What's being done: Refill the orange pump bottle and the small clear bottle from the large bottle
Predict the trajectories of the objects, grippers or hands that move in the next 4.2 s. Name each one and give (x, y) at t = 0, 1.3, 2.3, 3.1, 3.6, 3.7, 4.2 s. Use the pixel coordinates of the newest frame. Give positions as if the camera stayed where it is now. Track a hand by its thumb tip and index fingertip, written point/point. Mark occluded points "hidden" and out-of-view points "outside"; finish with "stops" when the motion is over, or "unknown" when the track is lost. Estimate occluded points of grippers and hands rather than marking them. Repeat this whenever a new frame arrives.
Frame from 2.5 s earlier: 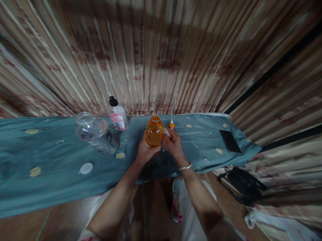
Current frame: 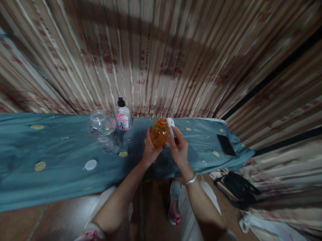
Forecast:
orange plastic bottle: (160, 133) (152, 132) (153, 128) (154, 129) (154, 131) stops
white tissue: (172, 126) (165, 128) (155, 136) (143, 139) (166, 144) (165, 140) (167, 134)
left hand: (164, 146)/(150, 128) (158, 142)/(148, 131) (143, 143)/(145, 131) (134, 135)/(142, 133) (153, 144)/(146, 132) (153, 143)/(146, 132) (151, 143)/(145, 132)
right hand: (169, 134)/(168, 128) (163, 139)/(164, 129) (149, 150)/(150, 137) (143, 154)/(135, 147) (171, 144)/(168, 138) (167, 142)/(166, 134) (167, 131)/(164, 129)

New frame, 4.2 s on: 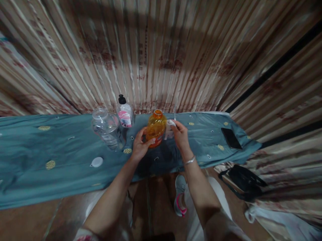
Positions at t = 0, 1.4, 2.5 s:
orange pump head with tube: hidden (180, 123) (241, 127)
white tissue: (170, 129) (171, 141) (171, 141)
right hand: (169, 126)/(167, 124) (181, 126)/(181, 123) (264, 126)/(248, 123)

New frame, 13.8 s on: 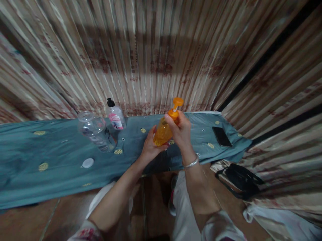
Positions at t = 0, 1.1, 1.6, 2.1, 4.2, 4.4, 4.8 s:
orange plastic bottle: hidden (133, 131) (142, 129) (134, 125) (183, 113) stops
orange pump head with tube: (174, 113) (119, 108) (127, 105) (120, 102) (190, 97) stops
white tissue: hidden (158, 136) (159, 134) (152, 153) (160, 150) stops
right hand: (167, 114)/(170, 118) (159, 140)/(156, 137) (153, 128)/(153, 134) (147, 148)/(148, 151) (175, 123)/(187, 118) (176, 124)/(185, 119) (160, 130)/(157, 128)

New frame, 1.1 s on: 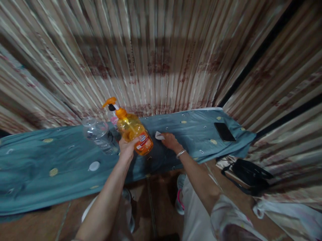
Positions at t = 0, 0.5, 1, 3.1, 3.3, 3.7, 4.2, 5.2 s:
orange plastic bottle: (134, 133) (143, 130) (134, 126) (183, 111) stops
orange pump head with tube: (119, 111) (126, 108) (120, 105) (188, 95) stops
white tissue: (159, 136) (160, 134) (154, 153) (163, 149) (163, 149) (163, 149) (160, 147) (148, 150)
left hand: (142, 136)/(134, 131) (149, 132)/(142, 129) (142, 129)/(133, 125) (169, 133)/(163, 122) (164, 138)/(158, 127) (151, 147)/(145, 136) (148, 151)/(143, 141) (140, 142)/(135, 137)
right hand: (161, 140)/(158, 137) (154, 128)/(154, 134) (149, 148)/(151, 151) (176, 122)/(187, 116) (177, 122)/(186, 117) (161, 129)/(159, 128) (163, 144)/(161, 145) (152, 131)/(152, 133)

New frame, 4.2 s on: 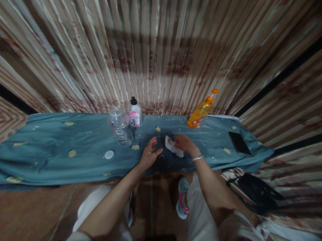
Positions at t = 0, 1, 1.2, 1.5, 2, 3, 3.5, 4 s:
white tissue: (174, 147) (166, 148) stops
small clear bottle with pink label: (136, 116) (136, 116) (136, 116) (135, 117) (149, 126) (160, 155) stops
black bottle cap: (133, 101) (133, 101) (133, 101) (133, 102) (157, 108) (164, 129) stops
left hand: (162, 148)/(157, 138) (155, 138)/(149, 132) (150, 137)/(145, 131) (150, 138)/(144, 132) (155, 140)/(138, 123) (164, 160)/(160, 143) (164, 161)/(159, 143) (162, 162)/(159, 144)
right hand: (175, 144)/(174, 144) (168, 129)/(167, 132) (144, 117)/(148, 106) (130, 110)/(136, 101) (150, 114)/(152, 113) (163, 131)/(165, 131) (164, 131)/(164, 133) (163, 130)/(163, 133)

